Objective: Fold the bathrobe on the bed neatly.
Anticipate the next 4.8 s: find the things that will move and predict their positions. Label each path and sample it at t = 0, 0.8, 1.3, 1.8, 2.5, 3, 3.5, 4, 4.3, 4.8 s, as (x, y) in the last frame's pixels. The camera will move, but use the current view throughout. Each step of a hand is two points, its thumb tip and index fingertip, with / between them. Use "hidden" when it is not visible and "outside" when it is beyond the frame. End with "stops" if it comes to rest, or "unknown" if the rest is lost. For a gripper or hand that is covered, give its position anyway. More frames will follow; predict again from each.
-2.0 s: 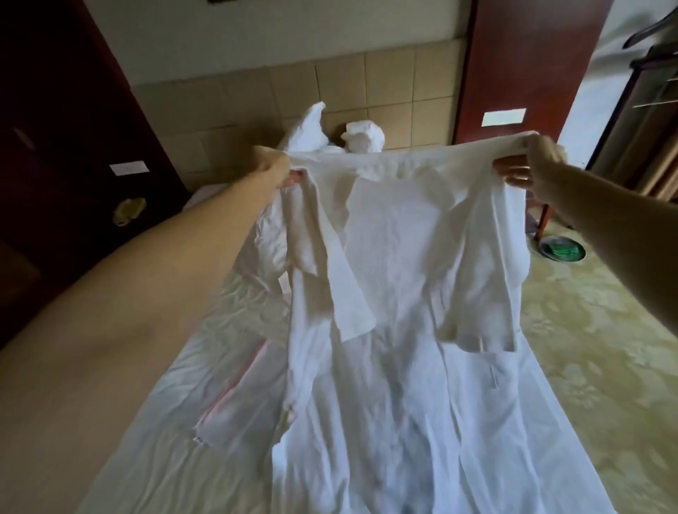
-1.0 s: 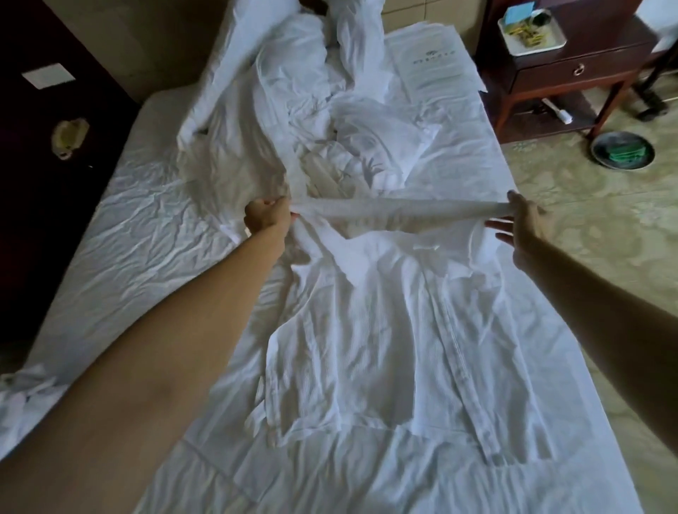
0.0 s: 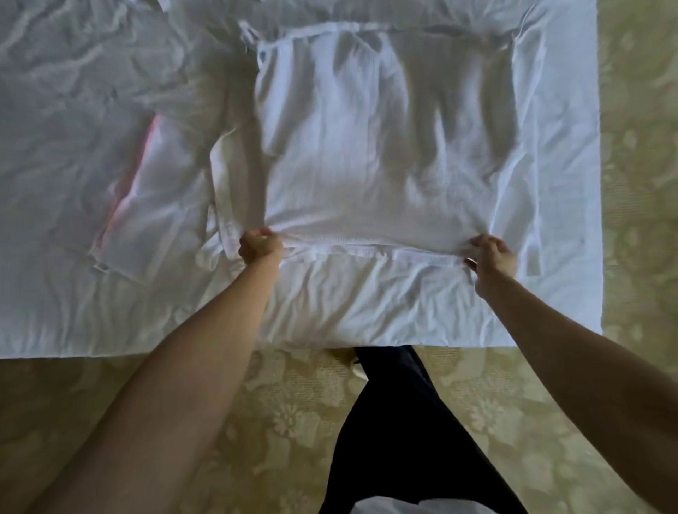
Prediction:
white waffle bathrobe: (387, 148) (377, 147) (337, 141) (353, 141) (444, 153) (470, 158) (455, 164) (475, 141) (493, 180) (470, 214)
left hand: (268, 236)/(274, 238) (234, 90)/(218, 113) (263, 86)/(256, 105) (284, 101)/(272, 108) (493, 54)/(461, 29) (531, 71)/(502, 72) (431, 54)/(381, 47) (423, 60)/(419, 53) (421, 164)/(423, 166) (418, 223)/(404, 235)
right hand: (474, 244)/(472, 239) (233, 210)/(281, 182) (212, 207)/(271, 189) (276, 216)/(293, 184) (467, 200)/(460, 192) (508, 187)/(524, 172) (492, 47)/(530, 30) (526, 65)/(545, 61) (535, 179)/(563, 150) (512, 273)/(529, 252)

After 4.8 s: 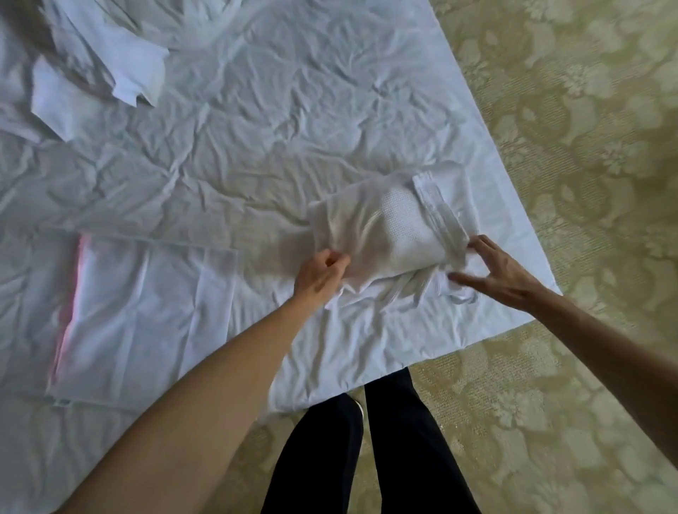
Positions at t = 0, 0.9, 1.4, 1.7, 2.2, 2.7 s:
white waffle bathrobe: (392, 233) (388, 240) (309, 235) (111, 293) outside outside
left hand: (349, 256)/(344, 271) (360, 226)/(349, 238) (265, 227)/(258, 234) (50, 300)/(56, 302) outside outside
right hand: (446, 276)/(458, 249) (411, 221)/(413, 220) (336, 212)/(340, 209) (125, 262)/(152, 251) outside outside

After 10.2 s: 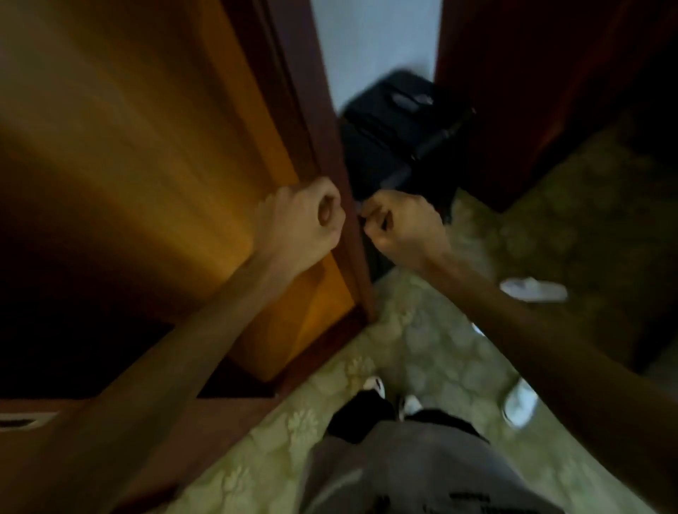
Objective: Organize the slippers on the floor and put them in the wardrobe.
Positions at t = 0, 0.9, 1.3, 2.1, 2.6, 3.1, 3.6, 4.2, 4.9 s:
white slipper with gray trim: (520, 403) (520, 403) (520, 403) (515, 393) (495, 378) (495, 377) (488, 374) stops
white slipper with gray trim: hidden (528, 338) (528, 338) (528, 338) (528, 338) (523, 331) (518, 381) (470, 360) (455, 359)
left hand: (339, 203)/(336, 203) (506, 354)/(512, 346) (502, 364)/(504, 359) (501, 339)/(508, 323) (514, 352)/(521, 341) (504, 389)/(510, 362) (467, 372)/(497, 393) (481, 341)/(476, 337) (490, 326)/(473, 313)
right hand: (371, 222)/(364, 218) (547, 415)/(541, 412) (531, 416)/(526, 406) (520, 391)/(531, 399) (527, 371)/(536, 373) (518, 345)/(537, 341) (510, 389)/(517, 389) (493, 371)/(500, 373) (512, 352)/(522, 353)

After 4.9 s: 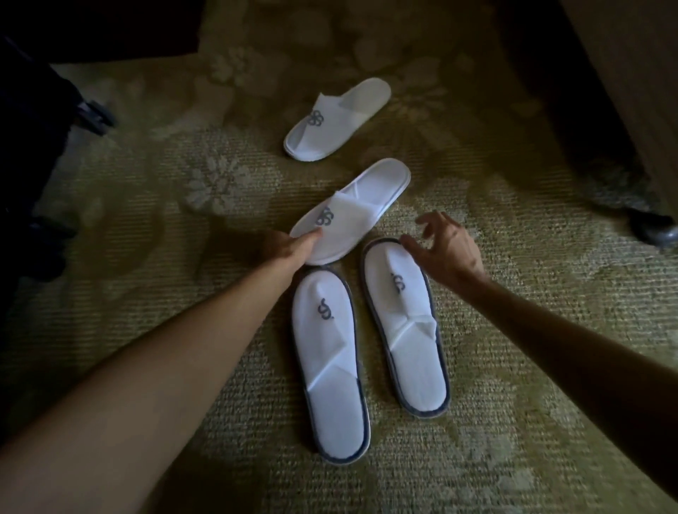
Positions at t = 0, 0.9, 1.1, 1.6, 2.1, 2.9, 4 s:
white slipper with flower logo: (350, 212) (325, 203) (324, 202) (325, 207) (419, 317) (331, 359) hidden
white slipper with flower logo: (337, 120) (340, 124) (355, 133) (433, 162) (501, 282) (395, 324) hidden
left hand: (322, 227)/(279, 235) (271, 209)/(266, 196) (271, 207)/(266, 195) (263, 190)/(260, 187) (414, 220)/(410, 217) (327, 303)/(293, 313) unknown
right hand: (402, 235)/(416, 221) (305, 122)/(314, 95) (308, 133)/(330, 105) (413, 126)/(433, 127) (512, 239)/(501, 256) (393, 312)/(421, 313) unknown

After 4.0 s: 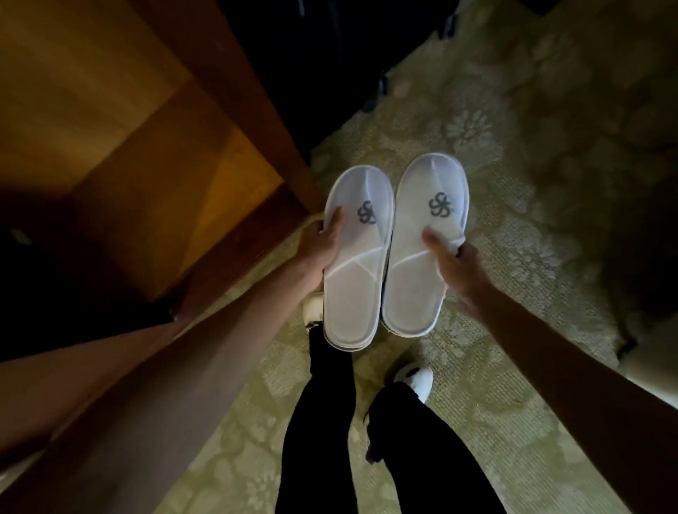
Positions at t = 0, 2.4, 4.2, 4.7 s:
white slipper with gray trim: (408, 335) (240, 158) (150, 121) (150, 121)
white slipper with gray trim: (350, 349) (227, 187) (114, 139) (114, 139)
white slipper with flower logo: (356, 256) (172, 155) (106, 216) (106, 216)
white slipper with flower logo: (425, 244) (193, 125) (33, 192) (33, 192)
left hand: (346, 208)/(345, 223) (159, 136)/(148, 146) (91, 238)/(77, 224) outside
right hand: (422, 231)/(424, 242) (194, 115)/(208, 97) (140, 214)/(138, 196) (12, 259)/(12, 227)

